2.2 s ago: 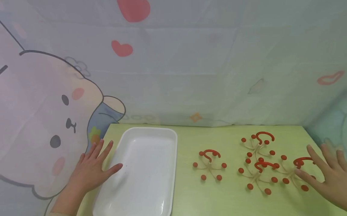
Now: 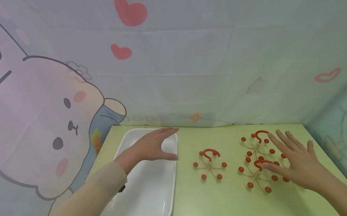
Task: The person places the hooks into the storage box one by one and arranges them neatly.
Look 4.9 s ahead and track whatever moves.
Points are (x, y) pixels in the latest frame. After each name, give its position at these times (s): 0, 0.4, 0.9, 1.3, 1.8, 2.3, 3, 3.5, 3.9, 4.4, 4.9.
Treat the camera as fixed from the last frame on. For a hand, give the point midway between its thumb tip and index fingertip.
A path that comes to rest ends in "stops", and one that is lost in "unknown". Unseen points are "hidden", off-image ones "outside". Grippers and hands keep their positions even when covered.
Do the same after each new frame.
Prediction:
red and beige multi-prong hook: (210, 163) (210, 163) (210, 163) (210, 163) (210, 163) (210, 163) (210, 163) (210, 163) (203, 155) (179, 142) (156, 140)
left hand: (177, 141) (189, 143) (181, 143) (159, 141) (133, 146) (119, 151) (118, 161) stops
right hand: (260, 147) (255, 148) (244, 148) (229, 147) (216, 147) (211, 149) (210, 152) (208, 150) (200, 141) (178, 127) (154, 124)

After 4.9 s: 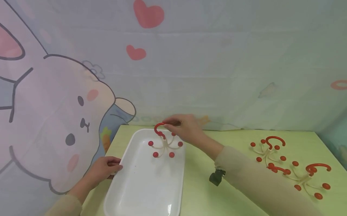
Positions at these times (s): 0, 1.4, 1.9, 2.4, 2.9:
red and beige multi-prong hook: (165, 140) (149, 147) stops
right hand: (164, 125) (145, 132) (149, 133) (165, 130) (184, 128)

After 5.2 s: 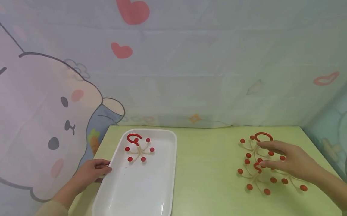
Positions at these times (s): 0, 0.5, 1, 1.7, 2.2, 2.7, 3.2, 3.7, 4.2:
right hand: (253, 151) (255, 158) (257, 160) (260, 162) (259, 162) (260, 161) (259, 161) (257, 159) (257, 158)

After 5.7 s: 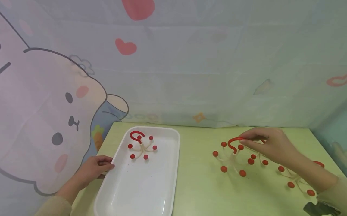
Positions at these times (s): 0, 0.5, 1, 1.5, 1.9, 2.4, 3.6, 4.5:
red and beige multi-prong hook: (234, 155) (210, 147) (190, 143) (174, 142) (165, 142) (161, 145) (161, 149) (162, 149)
right hand: (236, 139) (210, 130) (189, 127) (171, 127) (162, 128) (157, 131) (158, 136) (174, 134)

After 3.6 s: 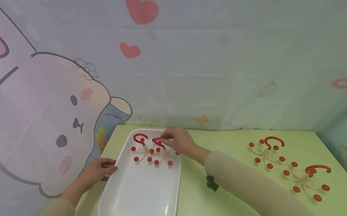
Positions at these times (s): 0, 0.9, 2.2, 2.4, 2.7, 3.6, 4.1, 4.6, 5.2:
right hand: (161, 138) (178, 137) (219, 133) (227, 134) (241, 134) (264, 134) (265, 133) (264, 137) (266, 139)

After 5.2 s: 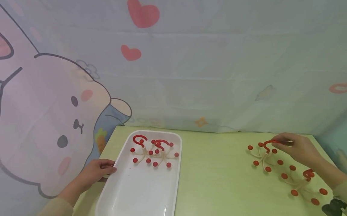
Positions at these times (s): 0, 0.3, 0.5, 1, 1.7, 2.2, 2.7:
red and beige multi-prong hook: (266, 155) (265, 155) (263, 154) (250, 151) (229, 145) (215, 144) (202, 146)
right hand: (264, 142) (264, 141) (263, 140) (251, 136) (230, 130) (216, 128) (201, 130)

